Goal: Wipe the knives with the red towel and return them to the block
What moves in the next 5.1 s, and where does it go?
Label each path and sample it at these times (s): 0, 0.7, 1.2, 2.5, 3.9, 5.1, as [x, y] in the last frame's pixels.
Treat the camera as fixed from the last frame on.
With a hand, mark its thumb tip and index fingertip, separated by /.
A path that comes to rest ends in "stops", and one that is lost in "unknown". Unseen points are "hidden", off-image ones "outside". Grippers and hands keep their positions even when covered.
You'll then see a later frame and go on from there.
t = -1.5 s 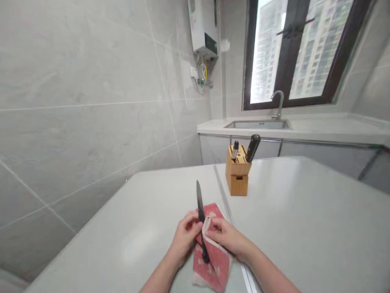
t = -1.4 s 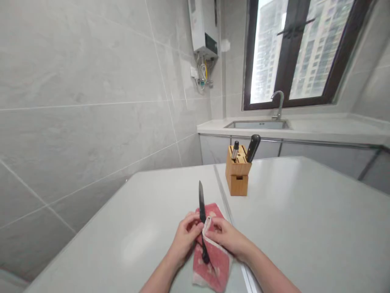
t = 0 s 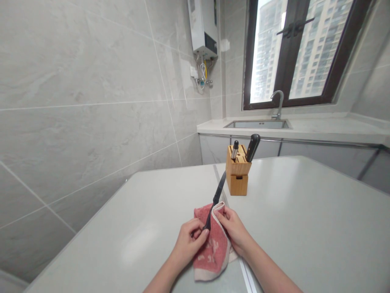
small black-handled knife: [215, 203] [216, 207] [217, 205] [213, 205] [255, 131] [255, 130]
left hand: [208, 229]/[205, 238] [202, 225]/[207, 243] [204, 225]/[205, 239] [200, 223]/[200, 233] [254, 112]/[244, 122] [255, 110]/[244, 119]
right hand: [215, 210]/[211, 209] [219, 207]/[216, 206] [220, 207]/[216, 206] [216, 210]/[211, 212] [212, 219]/[209, 219] [213, 219]/[210, 221]

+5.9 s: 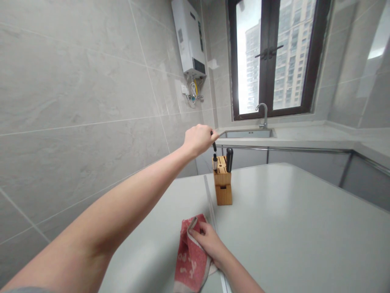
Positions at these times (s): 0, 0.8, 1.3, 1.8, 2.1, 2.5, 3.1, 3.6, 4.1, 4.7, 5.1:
black-handled steel cleaver: [229, 161] [229, 161] [229, 161] [229, 161] [229, 161] [229, 162] [224, 146] [207, 132] [145, 188] [188, 209] [194, 209]
red towel with pale border: [192, 255] [191, 255] [192, 255] [192, 255] [191, 256] [192, 255] [191, 257] [190, 256] [188, 255] [187, 239] [187, 239]
left hand: [214, 133]/[210, 139] [221, 138]/[212, 144] [224, 150]/[216, 153] [224, 150]/[219, 147] [227, 162]/[229, 149] [230, 161]/[229, 151] [223, 127]/[225, 115] [169, 122]/[159, 112] [126, 201]/[123, 200] [149, 225]/[144, 217] [154, 235]/[152, 226]
right hand: [189, 229]/[187, 231] [188, 229]/[188, 231] [189, 229]/[189, 231] [189, 229]/[189, 231] [189, 229]/[188, 233] [189, 229]/[188, 233] [190, 229]/[188, 233] [189, 229]/[187, 230] [191, 226]/[188, 227] [201, 216]/[198, 218] [201, 215]/[200, 216]

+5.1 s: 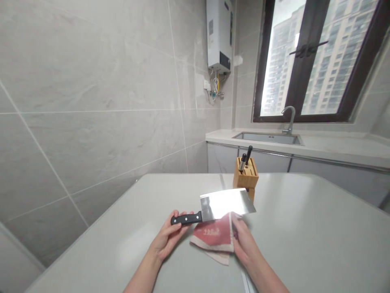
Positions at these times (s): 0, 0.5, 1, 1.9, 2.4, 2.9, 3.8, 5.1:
black-handled steel cleaver: [218, 206] [220, 208] [218, 207] [217, 205] [227, 212] [229, 214] [229, 214] [221, 216]
red towel with pale border: [215, 235] [219, 237] [216, 236] [218, 234] [214, 237] [215, 237] [225, 231] [244, 225]
left hand: [182, 224]/[179, 215] [191, 234]/[197, 223] [194, 236]/[199, 224] [194, 233]/[198, 220] [202, 243]/[206, 229] [202, 245]/[207, 233] [198, 236]/[204, 227] [193, 227]/[199, 225]
right hand: [231, 214]/[229, 215] [232, 213]/[230, 214] [228, 216]/[226, 216] [221, 223]/[220, 217] [214, 228]/[212, 222] [215, 225]/[211, 219] [230, 214]/[228, 208] [253, 205]/[255, 202]

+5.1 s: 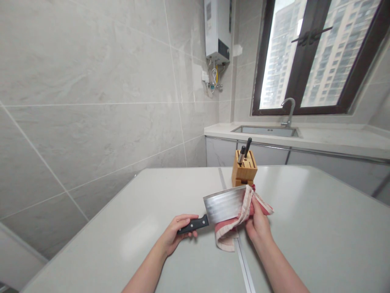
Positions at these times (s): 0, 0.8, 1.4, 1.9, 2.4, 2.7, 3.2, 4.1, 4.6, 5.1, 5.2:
black-handled steel cleaver: [220, 208] [220, 207] [219, 211] [220, 214] [220, 217] [220, 216] [220, 216] [220, 214] [217, 206] [216, 202] [216, 202]
red towel with pale border: [243, 216] [244, 215] [247, 213] [248, 216] [247, 221] [248, 219] [249, 221] [248, 219] [244, 220] [239, 219] [238, 219]
left hand: [192, 220]/[198, 217] [192, 223]/[199, 218] [196, 231]/[202, 224] [197, 234]/[203, 226] [197, 235]/[204, 228] [196, 233]/[203, 227] [197, 236]/[204, 226] [198, 235]/[205, 235] [198, 230]/[203, 233] [196, 227]/[202, 228] [197, 227]/[202, 228]
right hand: [251, 196]/[253, 194] [252, 196]/[251, 193] [251, 194]/[251, 192] [247, 197]/[249, 192] [252, 194]/[250, 196] [270, 191]/[251, 192] [249, 195]/[246, 196] [252, 194]/[251, 193] [250, 194]/[249, 193] [249, 194]/[245, 194] [247, 194]/[242, 195]

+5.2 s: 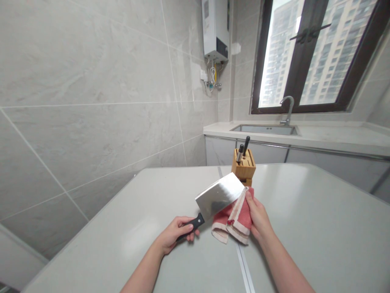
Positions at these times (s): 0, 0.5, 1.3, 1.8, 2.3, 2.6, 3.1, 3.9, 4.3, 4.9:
red towel with pale border: [236, 217] [234, 218] [228, 215] [227, 217] [227, 217] [227, 217] [229, 218] [233, 209] [226, 207] [224, 208]
left hand: [195, 226]/[201, 227] [197, 228]/[202, 228] [197, 230]/[202, 229] [195, 232]/[201, 233] [197, 233]/[203, 232] [198, 233]/[203, 232] [198, 230]/[203, 225] [199, 227]/[204, 223] [200, 231]/[203, 231] [201, 233]/[205, 231]
right hand: [245, 193]/[241, 193] [242, 194]/[236, 192] [236, 200]/[234, 194] [237, 201]/[236, 199] [234, 202]/[233, 200] [232, 201]/[230, 200] [230, 201]/[229, 205] [239, 197]/[237, 190] [228, 207]/[225, 192] [209, 223]/[204, 204]

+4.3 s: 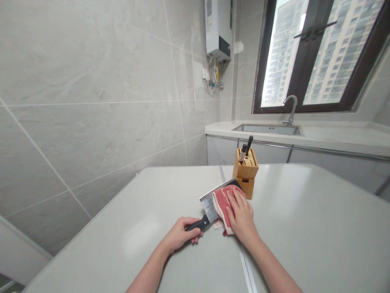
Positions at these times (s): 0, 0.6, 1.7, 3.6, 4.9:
red towel with pale border: [228, 207] [227, 208] [241, 203] hidden [223, 224]
left hand: [202, 231]/[205, 230] [204, 232]/[207, 230] [202, 230]/[205, 230] [200, 226]/[205, 221] [206, 233]/[207, 234]
right hand: [230, 207]/[227, 191] [211, 223]/[206, 204] [236, 199]/[243, 186] unknown

